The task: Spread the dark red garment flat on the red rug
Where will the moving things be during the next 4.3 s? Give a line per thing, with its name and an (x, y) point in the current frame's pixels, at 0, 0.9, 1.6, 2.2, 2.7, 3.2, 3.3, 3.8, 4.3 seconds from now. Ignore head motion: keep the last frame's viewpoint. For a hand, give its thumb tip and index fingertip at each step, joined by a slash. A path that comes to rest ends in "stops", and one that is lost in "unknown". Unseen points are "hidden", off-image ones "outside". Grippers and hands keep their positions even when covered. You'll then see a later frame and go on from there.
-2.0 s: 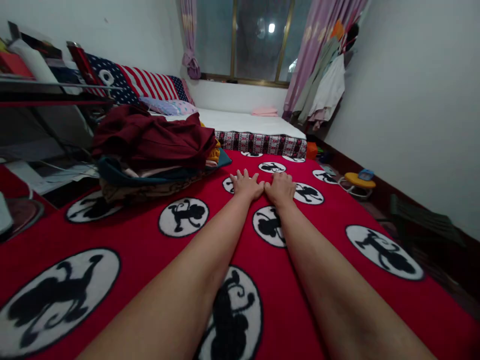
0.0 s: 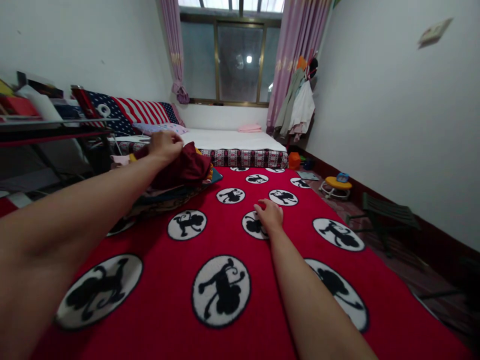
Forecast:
dark red sweatshirt: (180, 167) (259, 227) (258, 227) (253, 185) (256, 189) (226, 245) (225, 269) (225, 271) (242, 261)
left hand: (189, 143)/(187, 145) (237, 209)/(237, 204) (217, 193)/(220, 196) (215, 193)/(218, 191) (230, 204)/(226, 193) unknown
right hand: (256, 203)/(258, 200) (269, 199)/(282, 191) (267, 205)/(263, 206) (273, 177)/(289, 165) (270, 199)/(269, 196) (279, 149)/(267, 163) (257, 177)/(262, 177) (250, 192)/(250, 194) (296, 168)/(298, 162)

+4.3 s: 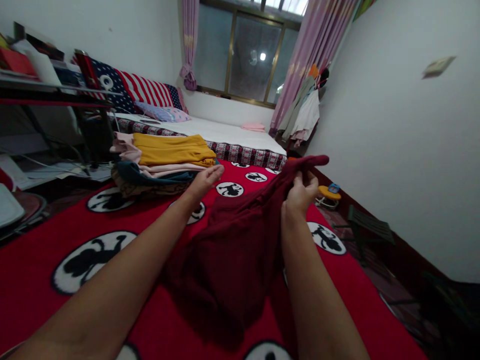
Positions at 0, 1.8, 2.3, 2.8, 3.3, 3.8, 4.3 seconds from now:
dark red sweatshirt: (236, 250) (281, 212) (249, 220) (229, 226) (229, 231) (241, 220) (212, 218)
left hand: (224, 166)/(225, 167) (259, 222)/(267, 209) unknown
right hand: (299, 171)/(301, 166) (341, 156)/(354, 150) (244, 189)/(250, 165) (257, 204)/(262, 201) (246, 218)/(252, 208) (179, 239)/(173, 240) (235, 225)/(238, 199)

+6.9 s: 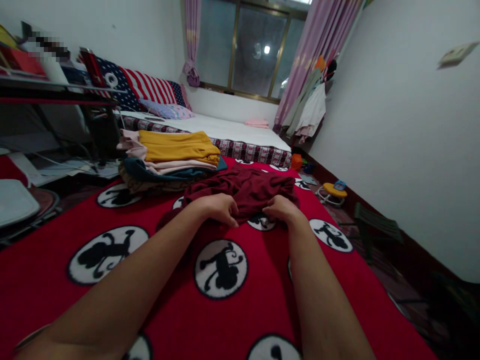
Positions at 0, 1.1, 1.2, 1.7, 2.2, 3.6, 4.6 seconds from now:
dark red sweatshirt: (244, 190) (244, 190) (244, 190) (267, 185) (237, 259) (238, 261) (250, 259)
left hand: (240, 229)/(241, 217) (225, 209)/(233, 197) (219, 206)/(232, 195) (240, 180)/(244, 179) unknown
right hand: (264, 213)/(264, 212) (260, 203)/(257, 197) (263, 197)/(261, 194) (325, 146)/(310, 158) (282, 178)/(284, 176) (263, 182)/(263, 185) (320, 243)/(331, 244)

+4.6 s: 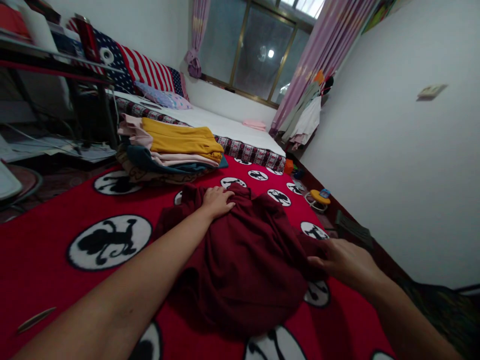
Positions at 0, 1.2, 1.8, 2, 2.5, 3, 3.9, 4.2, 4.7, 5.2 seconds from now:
dark red sweatshirt: (244, 255) (251, 202) (255, 198) (256, 198) (262, 198) (268, 202) (246, 228) stops
left hand: (235, 203)/(233, 195) (223, 155)/(225, 144) (180, 211)/(193, 208) (154, 176)/(159, 181) (218, 211)/(234, 205) (213, 183)/(220, 180) (183, 212)/(187, 195) (150, 164)/(153, 162) (207, 176)/(214, 174) (214, 186)/(212, 183)
right hand: (312, 243)/(321, 244) (293, 176)/(296, 169) (274, 229)/(275, 215) (287, 229)/(288, 213) (289, 232)/(295, 215) (331, 231)/(323, 223) (230, 260)/(226, 244) (232, 258)/(228, 245) (232, 257)/(228, 245) (235, 254)/(230, 246)

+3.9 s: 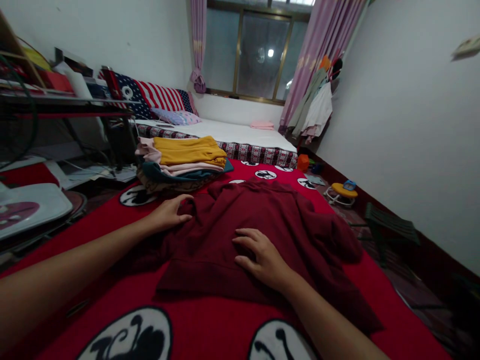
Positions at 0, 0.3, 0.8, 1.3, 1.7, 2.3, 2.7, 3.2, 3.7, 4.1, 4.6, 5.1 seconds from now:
dark red sweatshirt: (251, 228) (252, 227) (251, 228) (252, 230) (253, 227) (252, 234) (265, 246) (263, 248) (260, 245) (253, 247) (252, 241) (255, 239)
left hand: (191, 216)/(195, 201) (159, 176)/(162, 174) (212, 182)/(219, 179) (220, 191)/(218, 188) (233, 190)/(236, 188) (248, 201)/(248, 199) (243, 192)/(245, 188) (243, 193)/(247, 195) (236, 193)/(242, 190) (237, 202)/(245, 205) (239, 198)/(237, 188) (235, 199)/(228, 190)
right hand: (235, 260)/(231, 244) (237, 258)/(232, 246) (237, 257)/(233, 245) (240, 254)/(234, 246) (239, 255)/(234, 246) (272, 227)/(269, 228) (327, 212)/(328, 211) (297, 194)/(305, 191) (293, 187)/(294, 183) (245, 186)/(244, 180) (243, 178)/(241, 176) (260, 202)/(255, 199)

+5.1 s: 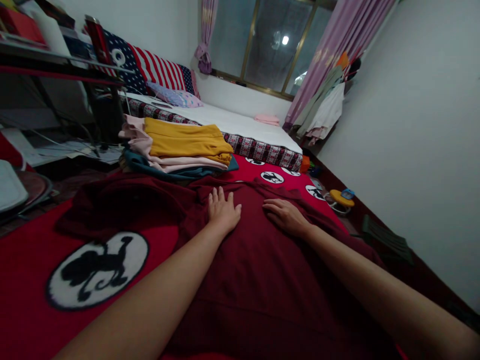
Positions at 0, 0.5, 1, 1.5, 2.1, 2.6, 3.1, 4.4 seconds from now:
dark red sweatshirt: (259, 255) (255, 252) (264, 254) (262, 261) (269, 269) (267, 251) (272, 267) (268, 279)
left hand: (239, 205)/(230, 193) (239, 205)/(230, 193) (251, 223)/(249, 207) (203, 296)/(220, 258) (199, 320)/(194, 311) (260, 257)/(265, 242) (256, 241)/(259, 225) (255, 240)/(259, 218)
right hand: (267, 212)/(261, 206) (278, 202)/(284, 195) (292, 260)/(294, 237) outside/(333, 339) outside/(360, 339) (367, 280)/(367, 272) (356, 236)/(355, 216) (299, 284)/(287, 275)

